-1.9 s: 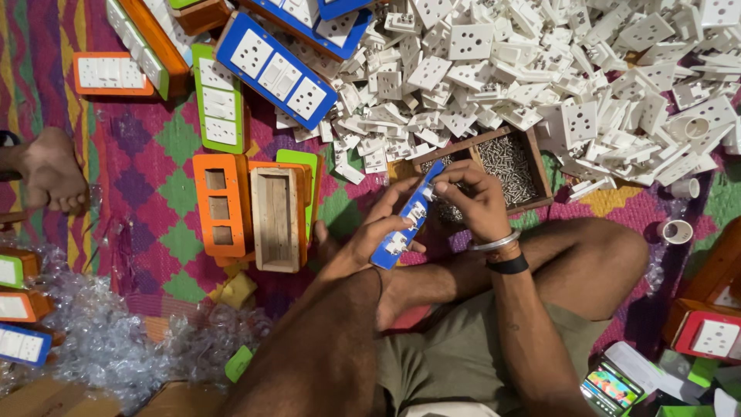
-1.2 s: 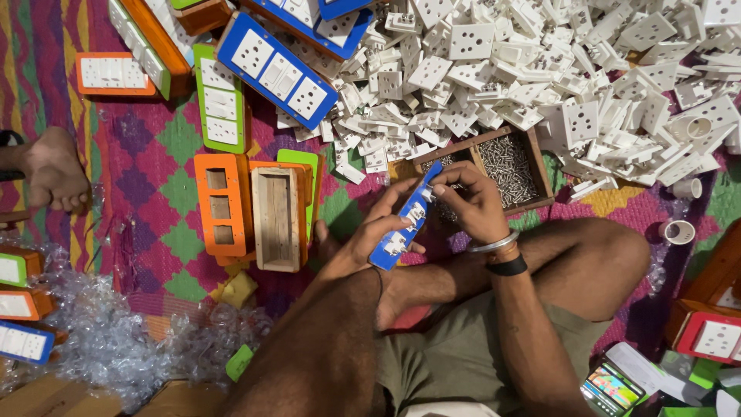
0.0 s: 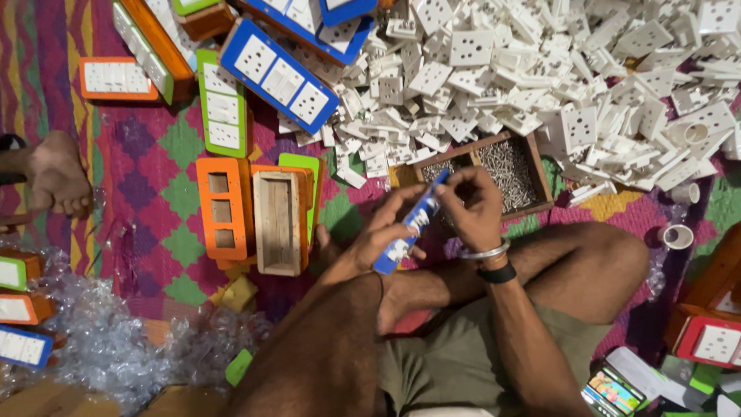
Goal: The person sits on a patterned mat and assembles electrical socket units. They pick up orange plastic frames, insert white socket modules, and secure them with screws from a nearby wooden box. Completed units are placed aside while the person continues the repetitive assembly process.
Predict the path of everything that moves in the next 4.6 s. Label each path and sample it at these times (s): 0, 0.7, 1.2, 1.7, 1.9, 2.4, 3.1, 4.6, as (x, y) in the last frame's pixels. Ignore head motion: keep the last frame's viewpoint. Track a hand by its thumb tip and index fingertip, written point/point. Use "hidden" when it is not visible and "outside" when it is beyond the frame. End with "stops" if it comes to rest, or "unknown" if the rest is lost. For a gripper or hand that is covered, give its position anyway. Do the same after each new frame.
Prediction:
blue faceplate with white sockets: (413, 221) (400, 207) (250, 220) (227, 219) (83, 73) (109, 6) outside outside
wooden socket box with orange sides: (280, 221) (280, 221) (280, 211) (275, 209) (190, 71) (188, 6) outside outside
orange three-slot frame: (221, 208) (221, 208) (221, 208) (221, 208) (221, 208) (221, 208) (249, 199) (390, 216)
wooden socket box with orange sides: (236, 215) (236, 215) (236, 215) (236, 215) (236, 215) (236, 215) (262, 203) (415, 228)
left hand: (412, 232)/(422, 189) (415, 222)/(412, 174) (312, 225)/(281, 196) (293, 206)/(244, 165) (226, 70)/(149, 27) (217, 22)/outside (281, 214)/(230, 192) (388, 253)/(385, 191)
right hand: (440, 187)/(452, 181) (468, 172)/(468, 171) (474, 167)/(473, 171) (463, 174)/(462, 174) (458, 175)/(456, 175) (451, 182)/(454, 181) (440, 191)/(446, 186) (408, 243)/(405, 208)

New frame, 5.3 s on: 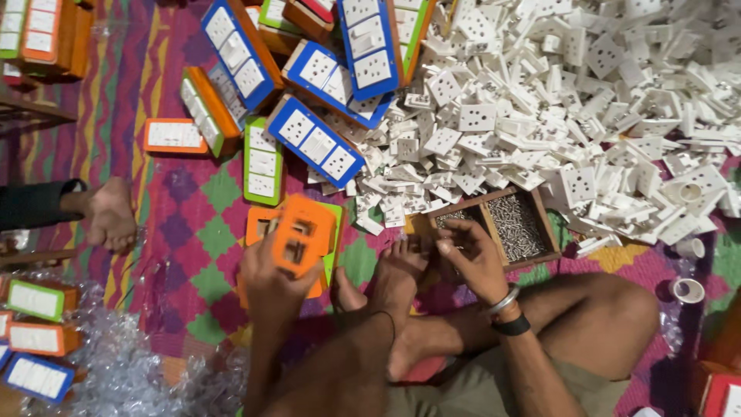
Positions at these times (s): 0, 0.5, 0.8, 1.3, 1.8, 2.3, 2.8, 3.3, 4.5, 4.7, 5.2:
orange three-slot frame: (300, 235) (447, 240) (424, 237) (443, 238) (438, 237) (437, 227) (435, 222) (432, 219) (431, 221) (429, 219) (423, 219)
white socket module: hidden hidden (517, 134) (425, 250) (415, 254) (417, 244) (417, 239) (414, 238) (412, 241) (409, 240) (401, 241)
left hand: (325, 266)/(291, 233) (394, 233)/(408, 214) (380, 234)/(408, 230) (400, 227)/(430, 226) (414, 242)/(430, 225) (404, 229)/(425, 213) (402, 221)/(423, 207) (405, 224)/(418, 207) (394, 223)/(419, 210) (391, 224)/(416, 210) (377, 224)/(405, 212)
right hand: (443, 247)/(446, 222) (483, 234)/(474, 228) (499, 134)/(520, 129) (440, 242)/(439, 225) (426, 252)/(427, 234) (510, 233)/(520, 228) (528, 225)/(525, 232) (428, 262)/(428, 255) (421, 257)/(422, 254) (421, 254)/(436, 259) (501, 233)/(512, 231)

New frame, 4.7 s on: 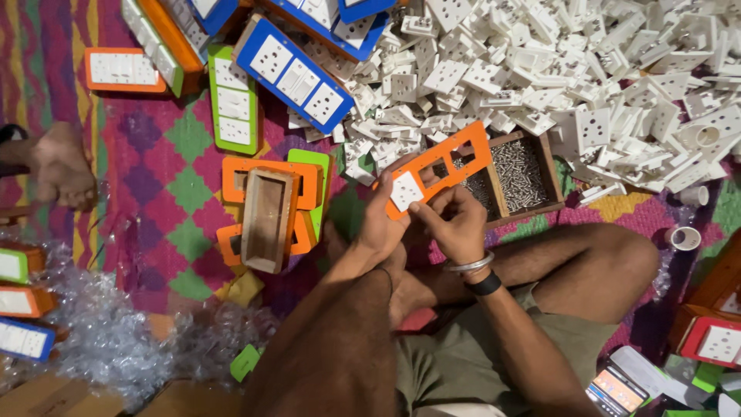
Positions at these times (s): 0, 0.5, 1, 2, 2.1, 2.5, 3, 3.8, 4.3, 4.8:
orange three-slot frame: (434, 170) (422, 172) (437, 177) (443, 183) (441, 183) (444, 180) (444, 156) (491, 163) (472, 151) (441, 143)
white socket module: (404, 191) (395, 192) (407, 195) (412, 199) (410, 200) (413, 200) (413, 176) (456, 182) (436, 170) (416, 166)
left hand: (385, 174)/(411, 158) (369, 174)/(399, 160) (385, 175)/(415, 161) (396, 180)/(423, 167) (396, 181)/(422, 168) (405, 187)/(427, 176) (409, 169)/(427, 152) (427, 209)/(461, 195) (426, 182)/(430, 163) (405, 171)/(407, 157)
right hand: (417, 206)/(432, 210) (500, 181)/(512, 179) (470, 195)/(474, 192) (425, 204)/(427, 194) (423, 205)/(421, 195) (423, 201)/(424, 191) (457, 179)/(458, 182) (513, 153)/(506, 159) (495, 151)/(484, 162) (464, 182)/(470, 174)

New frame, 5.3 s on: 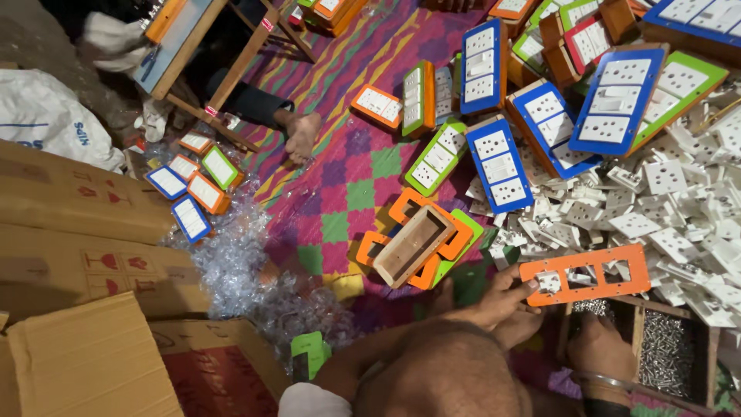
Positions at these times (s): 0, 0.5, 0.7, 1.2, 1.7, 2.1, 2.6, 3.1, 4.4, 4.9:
white socket module: (548, 283) (549, 283) (548, 283) (540, 285) (562, 282) (565, 280) (561, 281) stops
left hand: (538, 282)/(542, 269) (538, 284)/(543, 271) (536, 283)/(541, 270) (527, 287)/(535, 276) (554, 283)/(552, 263) (557, 279)/(556, 260) (551, 282)/(550, 269) (546, 281)/(548, 271) stops
right hand: (579, 329)/(583, 319) (587, 326)/(594, 325) (582, 320)/(592, 323) (562, 306)/(559, 304) (569, 302)/(569, 302) (572, 306)/(572, 307) (566, 303)/(570, 302) stops

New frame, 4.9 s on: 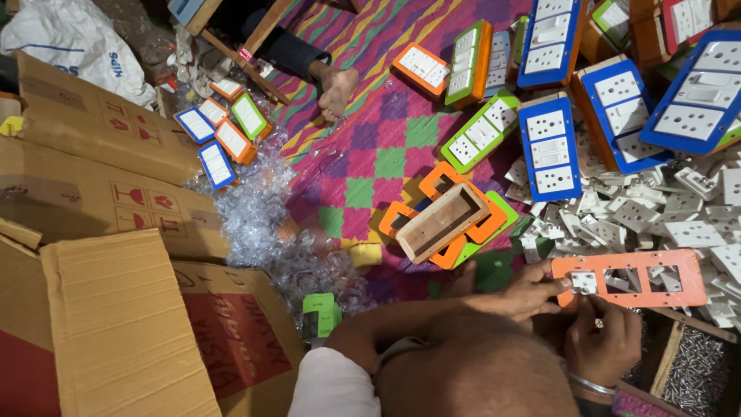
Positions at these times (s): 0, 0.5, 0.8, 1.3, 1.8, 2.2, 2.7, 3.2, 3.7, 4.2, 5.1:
orange three-slot frame: (626, 279) (627, 280) (619, 282) (610, 281) (608, 278) (608, 278) (609, 278) (609, 278) (605, 278) (599, 263) (603, 277)
white socket module: (584, 281) (582, 282) (577, 283) (566, 281) (564, 281) (564, 282) (564, 281) (563, 282) (560, 281) (556, 270) (561, 281)
left hand: (570, 282)/(577, 267) (570, 279)/(578, 265) (560, 282)/(566, 265) (552, 283)/(557, 269) (551, 282)/(557, 269) (552, 282)/(558, 268) (550, 282)/(557, 269) (550, 282)/(556, 268) (547, 282)/(553, 270) (542, 271)/(553, 262) (548, 281)/(556, 269)
right hand: (589, 301)/(593, 302) (585, 298)/(591, 305) (578, 303)/(590, 296) (574, 299)/(585, 299) (569, 298)/(584, 302) (573, 301)/(583, 299) (570, 300)/(582, 301) (566, 298)/(582, 303) (566, 298)/(581, 301) (544, 311)/(562, 296) (591, 347)/(593, 352)

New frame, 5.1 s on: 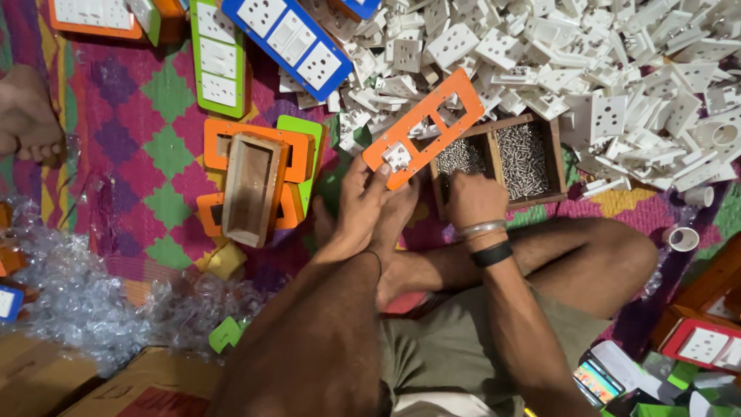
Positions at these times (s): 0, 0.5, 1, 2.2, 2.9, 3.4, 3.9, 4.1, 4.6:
orange three-slot frame: (424, 129) (452, 145) (457, 146) (464, 149) (466, 148) (427, 167) (425, 171) (420, 173) (419, 175)
white socket module: (397, 156) (418, 168) (421, 173) (428, 174) (428, 175) (394, 194) (393, 197) (388, 197) (387, 199)
white socket module: (608, 116) (608, 116) (608, 116) (608, 116) (608, 116) (608, 116) (608, 116) (608, 116) (582, 110)
left hand: (386, 166)/(388, 148) (407, 176)/(407, 152) (413, 180)/(415, 153) (415, 185)/(420, 158) (416, 184)/(422, 160) (418, 207)/(400, 140) (418, 205)/(399, 139) (414, 206)/(396, 141) (412, 211)/(392, 147)
right hand: (456, 187)/(460, 190) (438, 173)/(440, 166) (431, 172)/(433, 163) (441, 159)/(454, 162) (450, 161)/(468, 166) (450, 176)/(447, 184) (501, 167)/(505, 164) (532, 161)/(534, 152) (590, 122)/(607, 119)

